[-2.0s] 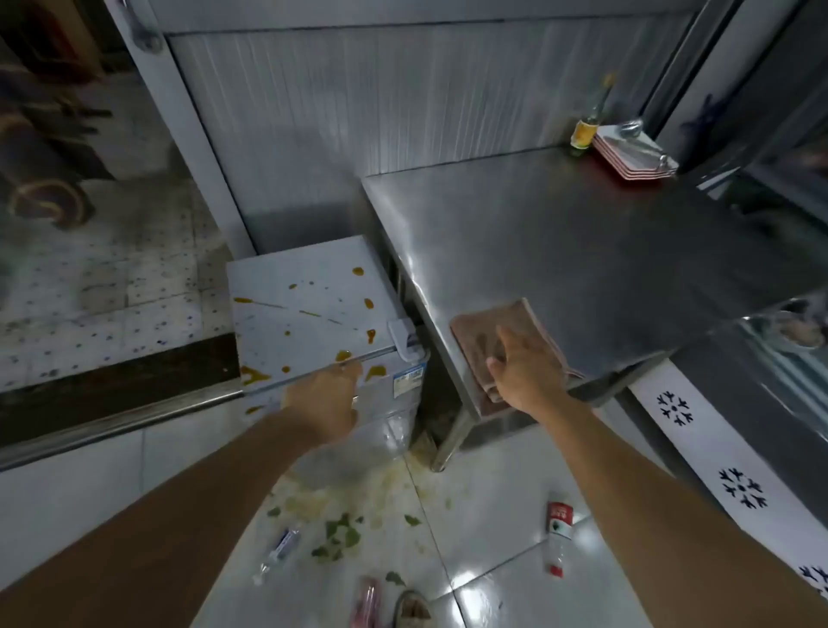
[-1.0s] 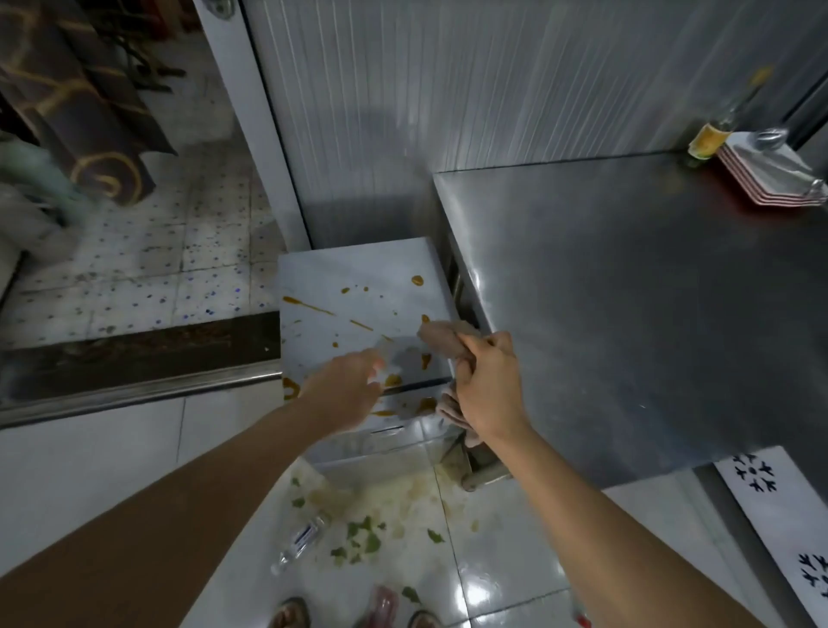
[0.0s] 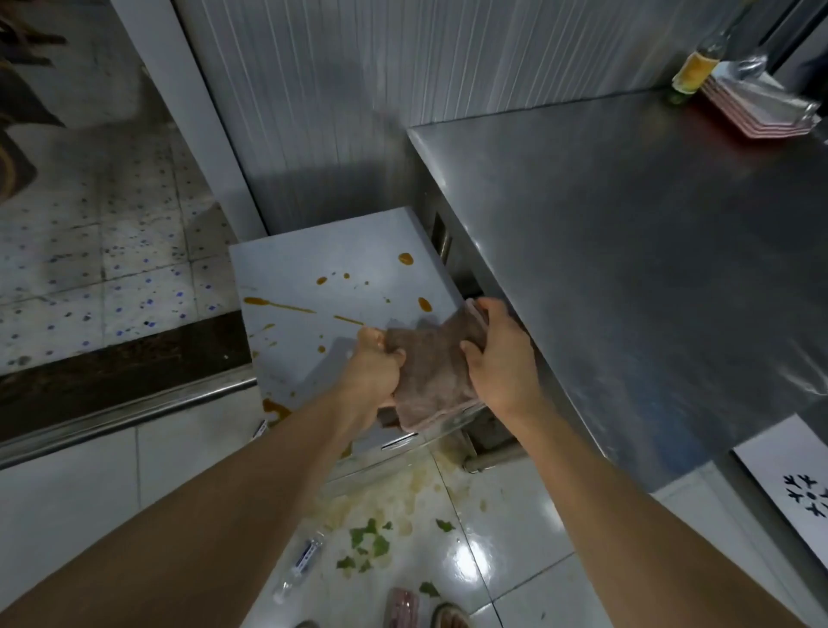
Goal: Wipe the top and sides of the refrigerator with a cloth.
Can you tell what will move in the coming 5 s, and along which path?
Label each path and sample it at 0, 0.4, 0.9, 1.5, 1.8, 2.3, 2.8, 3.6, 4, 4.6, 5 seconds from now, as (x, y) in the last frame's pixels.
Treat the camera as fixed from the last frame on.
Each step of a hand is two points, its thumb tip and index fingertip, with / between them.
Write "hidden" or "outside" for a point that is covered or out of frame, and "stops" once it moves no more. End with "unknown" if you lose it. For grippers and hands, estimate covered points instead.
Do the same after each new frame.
brown cleaning cloth: (433, 369) (430, 375) (434, 367) (418, 378) (310, 422) (313, 435) (334, 428) (313, 453) (260, 495) (414, 420) (406, 383)
left hand: (397, 351)/(400, 346) (353, 366)/(362, 336) (319, 386)/(336, 351) (261, 411)/(285, 362) (213, 426)/(237, 377) (238, 422)/(254, 374) (266, 391)/(283, 352) (273, 432)/(269, 428) (183, 483)/(177, 478) (348, 399)/(349, 376) (320, 401)/(341, 359)
right hand: (461, 340)/(475, 301) (416, 350)/(426, 325) (408, 349)/(424, 313) (392, 364)/(409, 327) (273, 419)/(294, 372) (265, 479)/(269, 425) (322, 430)/(333, 394) (350, 422)/(348, 403) (307, 476)/(316, 458) (441, 359)/(443, 338) (364, 413)/(365, 368)

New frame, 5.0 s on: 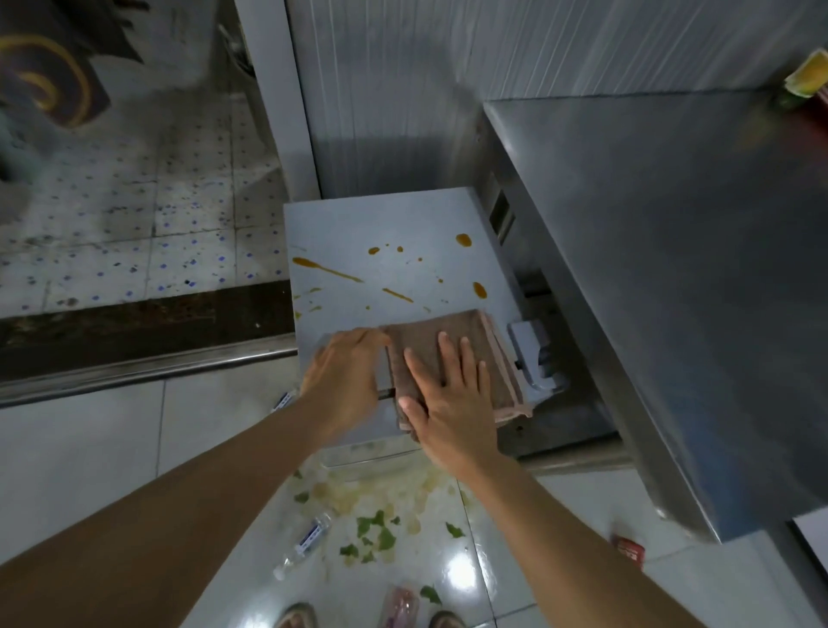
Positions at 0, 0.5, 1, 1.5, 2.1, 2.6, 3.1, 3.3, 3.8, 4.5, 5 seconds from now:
brown cleaning cloth: (453, 368) (493, 309) (465, 287) (454, 212) (421, 225) (323, 227) (372, 274) (444, 251) (479, 274) (466, 226) (411, 220)
left hand: (360, 373)/(387, 331) (386, 325)/(390, 271) (397, 271)/(379, 227) (353, 242)/(369, 218) (289, 245)/(305, 218) (245, 255)/(255, 225) (275, 267)/(287, 235) (298, 283)/(318, 245) (318, 298)/(342, 261) (345, 263)/(347, 234) (323, 262)/(330, 231)
right hand: (404, 393)/(410, 345) (447, 301)/(476, 262) (428, 287)/(445, 249) (427, 197)/(438, 178) (391, 223)/(398, 190) (280, 225)/(278, 197) (334, 277)/(350, 239) (409, 241)/(436, 212) (443, 266)/(470, 235) (437, 218)/(457, 189) (377, 219)/(383, 187)

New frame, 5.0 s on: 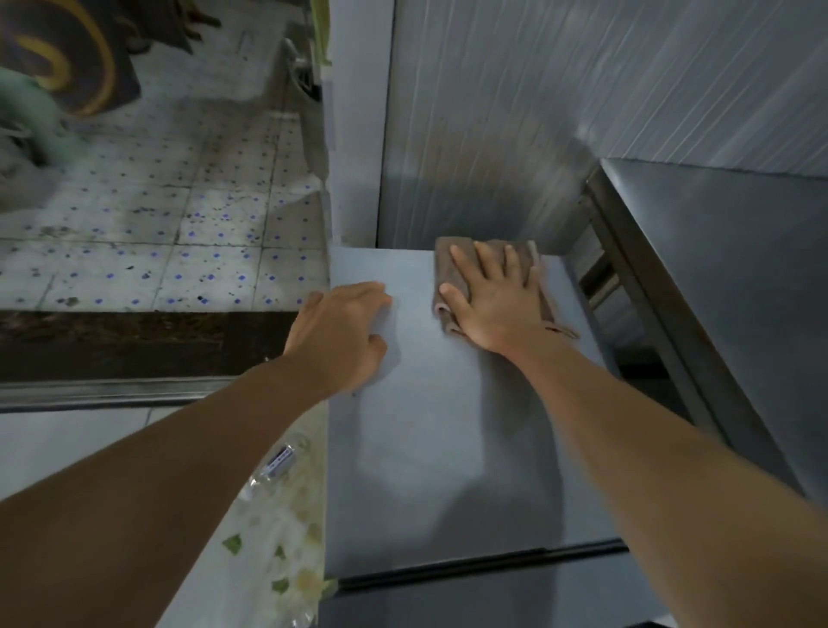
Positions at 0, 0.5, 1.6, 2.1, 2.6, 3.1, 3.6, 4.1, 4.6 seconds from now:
brown cleaning cloth: (489, 289) (372, 324) (496, 570) (641, 514) (643, 530) (661, 601) (539, 589) (380, 601) (591, 591)
left hand: (373, 334)/(387, 293) (274, 362)/(296, 329) (355, 520)/(384, 439) (368, 536)/(412, 474) (368, 547)/(401, 492) (362, 609)/(377, 533) outside/(332, 541) outside/(228, 592) outside
right hand: (445, 282)/(457, 242) (313, 355)/(310, 307) (431, 600)/(456, 499) (612, 508)/(626, 449) (592, 546)/(628, 460) outside/(658, 560) (478, 598)/(478, 515) outside/(293, 563) (535, 612)/(562, 543)

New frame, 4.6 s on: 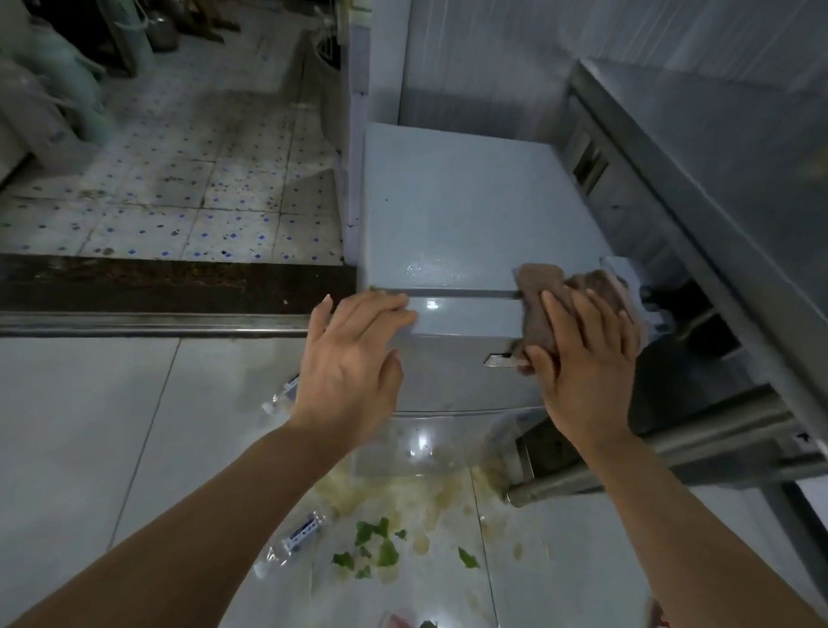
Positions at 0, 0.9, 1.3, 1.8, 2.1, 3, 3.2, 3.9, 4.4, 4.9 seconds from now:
brown cleaning cloth: (572, 313) (614, 337) (621, 363) (570, 387) (544, 372) (489, 369) (522, 377) (403, 388) (438, 387) (531, 389)
left hand: (388, 356)/(408, 316) (389, 340)/(405, 306) (373, 370)/(380, 322) (380, 380)/(376, 332) (380, 380)/(373, 332) (338, 388)/(339, 352) (339, 394)/(338, 360) (323, 420)/(317, 386) (366, 400)/(353, 362) (379, 383)/(358, 359)
right hand: (530, 332)/(550, 293) (581, 339)/(603, 297) (566, 358)/(631, 328) (518, 386)/(568, 353) (489, 361)/(541, 329) (442, 372)/(454, 340) (474, 372)/(497, 342) (370, 408)/(346, 388) (398, 386)/(395, 364) (493, 376)/(545, 356)

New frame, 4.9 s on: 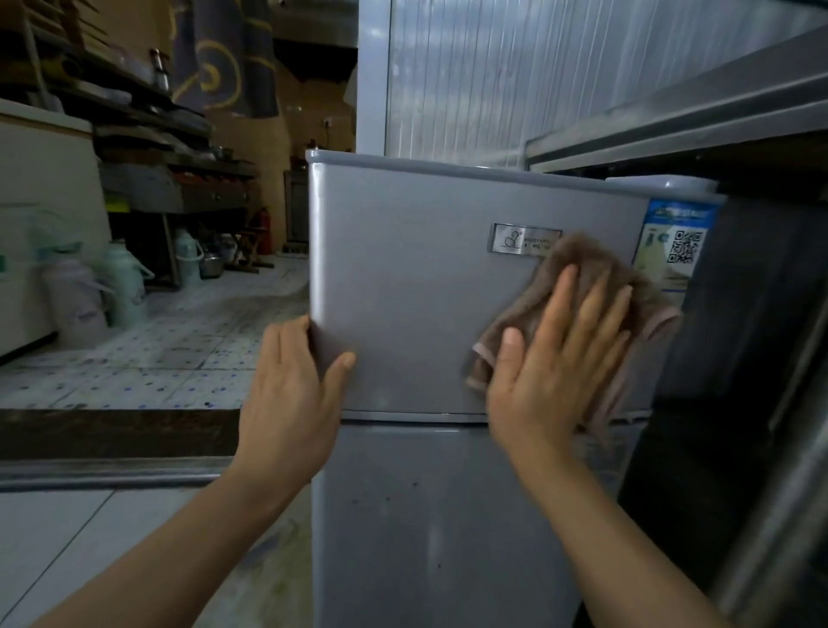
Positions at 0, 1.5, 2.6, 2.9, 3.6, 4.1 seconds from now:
brown cleaning cloth: (574, 330) (603, 390) (376, 386) (367, 416) (619, 451) (579, 537)
left hand: (346, 349)/(320, 324) (334, 394)/(323, 389) (249, 470)/(262, 411) (255, 462)/(256, 401) (334, 445)/(315, 438) (332, 446)/(318, 446)
right hand: (513, 320)/(576, 270) (547, 385)/(592, 336) (309, 408)/(301, 351) (312, 444)/(295, 404) (591, 441)/(651, 404) (549, 531)/(608, 506)

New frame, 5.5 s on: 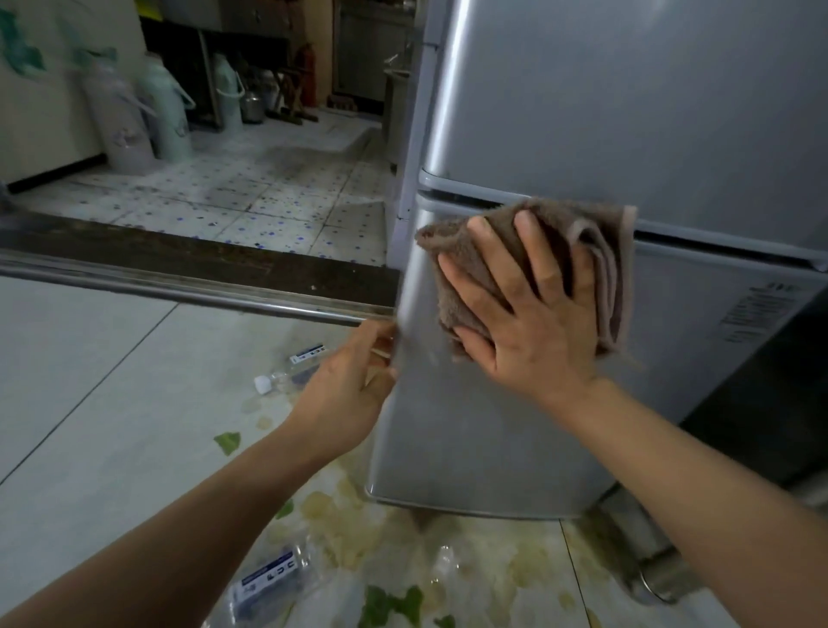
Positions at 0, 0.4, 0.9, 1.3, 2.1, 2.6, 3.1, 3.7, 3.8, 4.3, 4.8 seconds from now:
brown cleaning cloth: (530, 276) (461, 389) (431, 377) (455, 387) (589, 377) (544, 428) (499, 481) (503, 489) (519, 480) (501, 495) (574, 499)
left hand: (396, 361)/(403, 328) (355, 406)/(356, 358) (332, 415)/(328, 372) (355, 421)/(355, 375) (401, 378)/(389, 373) (404, 400)/(374, 364) (484, 431)/(477, 430) (497, 413)/(500, 410) (512, 415)/(516, 419) (466, 484)/(473, 404) (511, 442)/(490, 408)
right hand: (456, 305)/(454, 237) (434, 430)/(388, 397) (379, 393)/(377, 369) (427, 413)/(382, 384) (551, 387)/(538, 356) (554, 445)/(533, 422) (487, 503)/(526, 408) (552, 469)/(503, 450) (550, 475)/(488, 468) (528, 533)/(531, 443) (609, 495)/(641, 508)

